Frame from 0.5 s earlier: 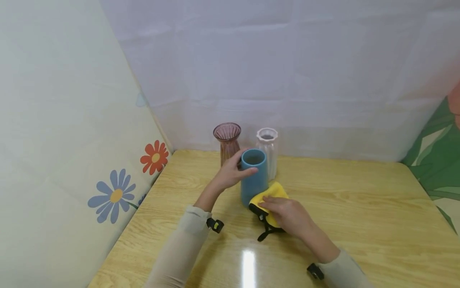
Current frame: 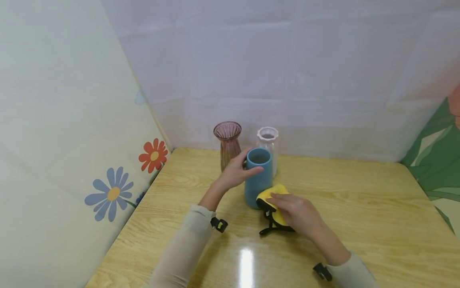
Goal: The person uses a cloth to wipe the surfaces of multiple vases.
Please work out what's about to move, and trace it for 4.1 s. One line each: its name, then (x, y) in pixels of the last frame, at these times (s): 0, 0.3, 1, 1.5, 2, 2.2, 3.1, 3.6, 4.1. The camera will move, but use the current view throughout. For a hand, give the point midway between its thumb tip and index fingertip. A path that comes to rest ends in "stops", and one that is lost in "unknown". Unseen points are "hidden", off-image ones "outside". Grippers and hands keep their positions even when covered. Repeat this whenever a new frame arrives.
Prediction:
blue ceramic vase: (259, 178) (262, 178) (269, 177) (275, 177) (281, 176) (282, 175) (290, 171) (293, 169) hidden
yellow cloth with black trim: (275, 206) (279, 206) (290, 202) (297, 201) (303, 199) (307, 198) (318, 193) (325, 193) hidden
left hand: (253, 159) (257, 158) (265, 157) (271, 155) (277, 155) (280, 154) (288, 150) (291, 147) unknown
right hand: (265, 204) (270, 202) (281, 198) (289, 197) (295, 194) (297, 193) (310, 187) (317, 188) unknown

